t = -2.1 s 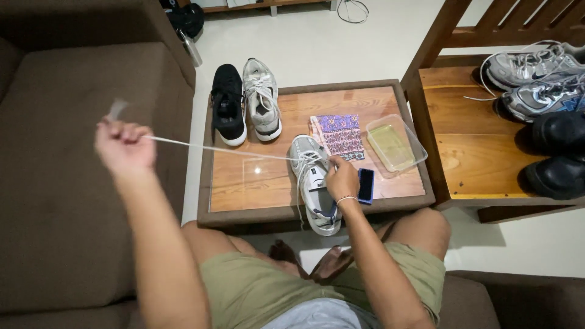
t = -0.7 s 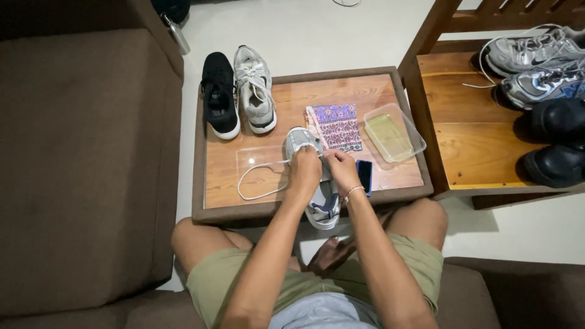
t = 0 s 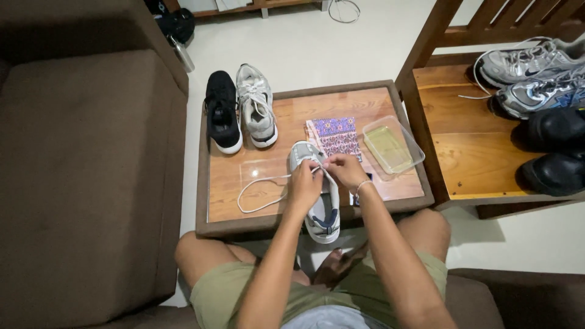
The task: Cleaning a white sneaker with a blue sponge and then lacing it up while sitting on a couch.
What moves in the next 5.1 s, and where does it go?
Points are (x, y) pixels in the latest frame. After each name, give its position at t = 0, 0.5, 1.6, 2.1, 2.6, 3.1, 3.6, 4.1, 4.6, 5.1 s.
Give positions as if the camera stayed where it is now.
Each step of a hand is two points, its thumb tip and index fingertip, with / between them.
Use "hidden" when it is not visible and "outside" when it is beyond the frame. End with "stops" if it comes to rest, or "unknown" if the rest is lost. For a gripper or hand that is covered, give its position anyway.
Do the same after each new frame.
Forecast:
white shoelace: (272, 183) (387, 179) (309, 172) (301, 175) (298, 173) (216, 185) (291, 182) (310, 174) (306, 172) (299, 183)
left hand: (320, 171)/(315, 167) (291, 188)/(287, 166) (300, 180)/(298, 175) (301, 179)/(298, 174) (294, 174)/(297, 172) (80, 213)/(84, 206) (240, 181)/(241, 169) (308, 180)/(311, 183) (296, 175)/(293, 179) (296, 183)/(296, 182)
right hand: (323, 164)/(323, 159) (475, 202)/(476, 205) (318, 173)/(314, 157) (304, 173)/(301, 171) (296, 174)/(292, 168) (305, 181)/(305, 173) (329, 177)/(329, 171) (335, 172)/(336, 172) stops

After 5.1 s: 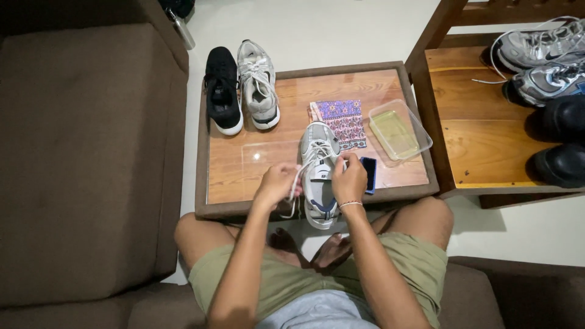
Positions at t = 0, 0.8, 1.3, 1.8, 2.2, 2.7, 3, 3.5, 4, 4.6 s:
white shoelace: (302, 170) (281, 170) (264, 155) (257, 157) (309, 146) (290, 167) (291, 161) (288, 156) (287, 154) (404, 175)
left hand: (298, 170)/(298, 169) (207, 198)/(209, 202) (152, 155)/(153, 151) (133, 141)/(136, 147) (317, 155)/(317, 153) (331, 155)/(331, 157) (331, 154)/(326, 160) (329, 167)/(334, 149) (322, 160)/(327, 155) (309, 168)/(322, 159)
right hand: (341, 159)/(341, 159) (347, 160)/(344, 159) (350, 159)/(345, 158) (344, 158)/(340, 164) (342, 156)/(339, 157) (341, 156)/(335, 156) (340, 156)/(332, 157) (340, 152)/(335, 148) (326, 155)/(328, 150) (517, 194)/(516, 199)

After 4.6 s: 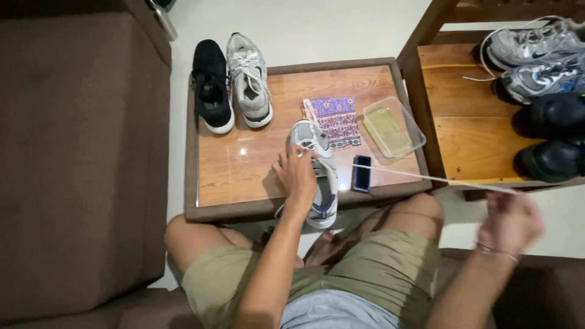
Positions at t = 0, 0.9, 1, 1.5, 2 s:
white shoelace: (402, 174) (300, 158) (301, 158) (297, 158) (292, 161)
left hand: (307, 169)/(319, 159) (292, 172)/(290, 164) (294, 173)/(291, 164) (291, 175)/(289, 167) (287, 169)/(289, 159)
right hand: (513, 191)/(513, 196) (305, 162)/(296, 160) (304, 168)/(297, 160) (302, 168)/(299, 167) (297, 165)/(298, 156)

